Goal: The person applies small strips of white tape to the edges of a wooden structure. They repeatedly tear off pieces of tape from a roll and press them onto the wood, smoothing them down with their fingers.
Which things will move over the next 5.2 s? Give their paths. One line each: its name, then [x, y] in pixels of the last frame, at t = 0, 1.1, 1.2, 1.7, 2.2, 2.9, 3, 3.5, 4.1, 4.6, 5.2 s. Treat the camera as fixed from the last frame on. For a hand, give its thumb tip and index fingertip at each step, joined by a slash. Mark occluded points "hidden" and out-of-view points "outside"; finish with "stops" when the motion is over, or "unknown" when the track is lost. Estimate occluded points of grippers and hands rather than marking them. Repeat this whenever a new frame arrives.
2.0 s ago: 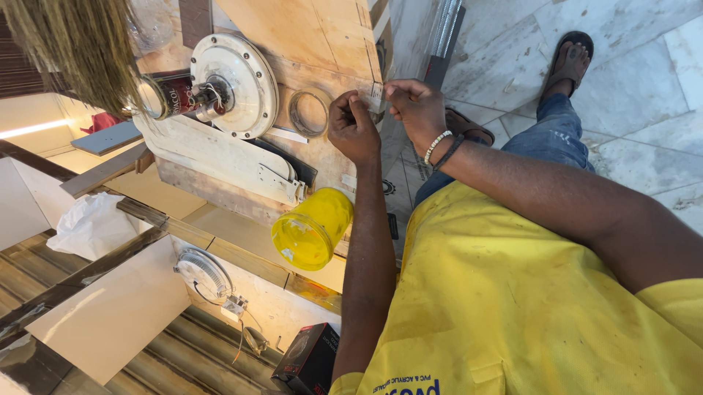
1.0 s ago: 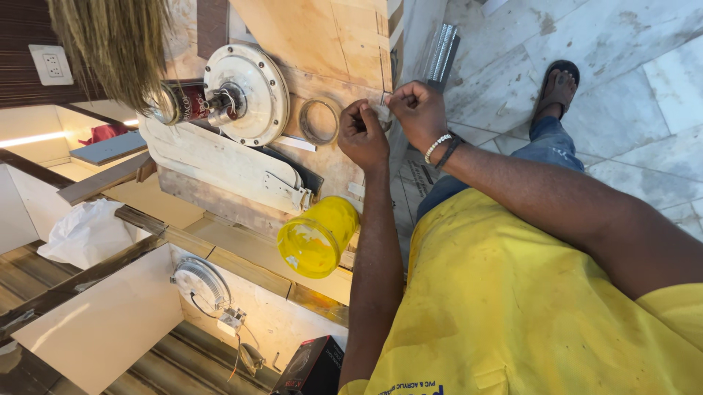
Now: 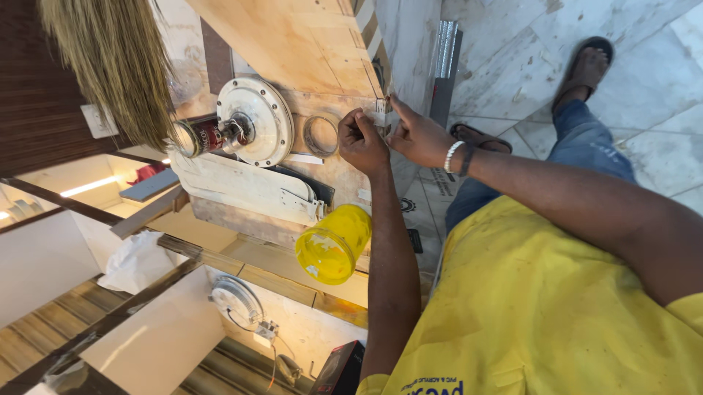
roll of masking tape: [321, 136] [618, 169] [636, 156] [627, 169] [602, 198] [602, 192] [621, 186] [638, 193] [636, 98] [340, 167] [345, 148]
long strip of white tape: hidden hidden hidden hidden hidden [560, 183] [567, 179] [572, 188] [547, 251] [503, 307] [430, 148]
left hand: [358, 112]/[359, 109] [619, 187]/[582, 151] [665, 195]/[579, 124] [612, 174]/[589, 155] [567, 161]/[565, 158] [536, 176]/[531, 175] [524, 179]/[519, 178] [513, 187]/[509, 187] [479, 250]/[475, 260] [459, 310]/[441, 311] [400, 178]/[392, 182]
right hand: [394, 142]/[394, 97] [634, 158]/[630, 152] [655, 157]/[655, 151] [635, 175]/[627, 163] [605, 214]/[592, 155] [597, 201]/[571, 152] [598, 181]/[570, 154] [633, 183]/[595, 176] [632, 103]/[614, 88] [365, 193]/[325, 190] [447, 195]/[425, 169]

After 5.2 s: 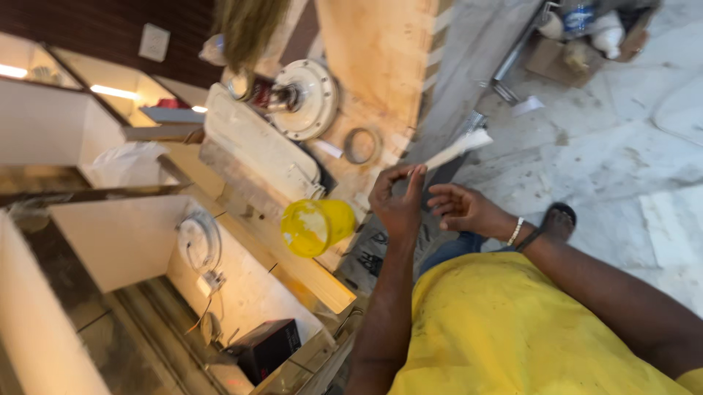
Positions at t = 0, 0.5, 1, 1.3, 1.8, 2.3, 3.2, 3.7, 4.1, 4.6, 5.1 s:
long strip of white tape: [456, 150] [470, 114] [448, 104] [443, 112] [439, 122] [431, 115] [426, 101] [432, 104] [432, 100] hidden hidden
grass broom with red handle: [250, 31] [250, 31] [250, 31] [250, 31] [250, 31] [250, 31] [250, 31] [250, 31] [250, 31] outside outside
left hand: [420, 168]/[412, 169] [441, 130]/[431, 128] [433, 118]/[427, 117] [423, 118]/[417, 118] [421, 118]/[415, 118] [410, 109]/[403, 110] [409, 91]/[406, 93] [437, 118]/[418, 97] [457, 123]/[412, 102] [395, 129]/[422, 113] [395, 111]/[422, 105]
right hand: [443, 215]/[432, 188] [471, 113]/[464, 113] [458, 95]/[455, 98] [460, 97]/[453, 100] [449, 108]/[445, 112] [436, 119]/[450, 98] [423, 105]/[443, 106] [422, 104]/[445, 101] [463, 109]/[459, 103] outside outside

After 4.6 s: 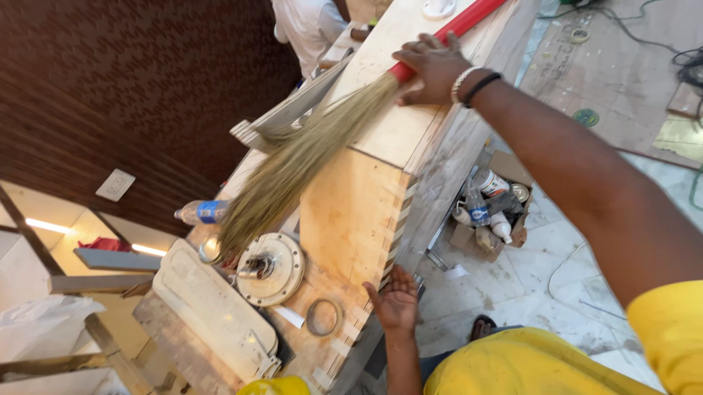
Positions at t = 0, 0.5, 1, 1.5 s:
grass broom with red handle: [341, 126] [424, 63] outside outside
left hand: [368, 285]/[390, 269] [367, 268]/[389, 262] [377, 250]/[403, 245] [359, 254]/[382, 250]
right hand: [397, 106]/[394, 55] [560, 123]/[580, 89] outside outside

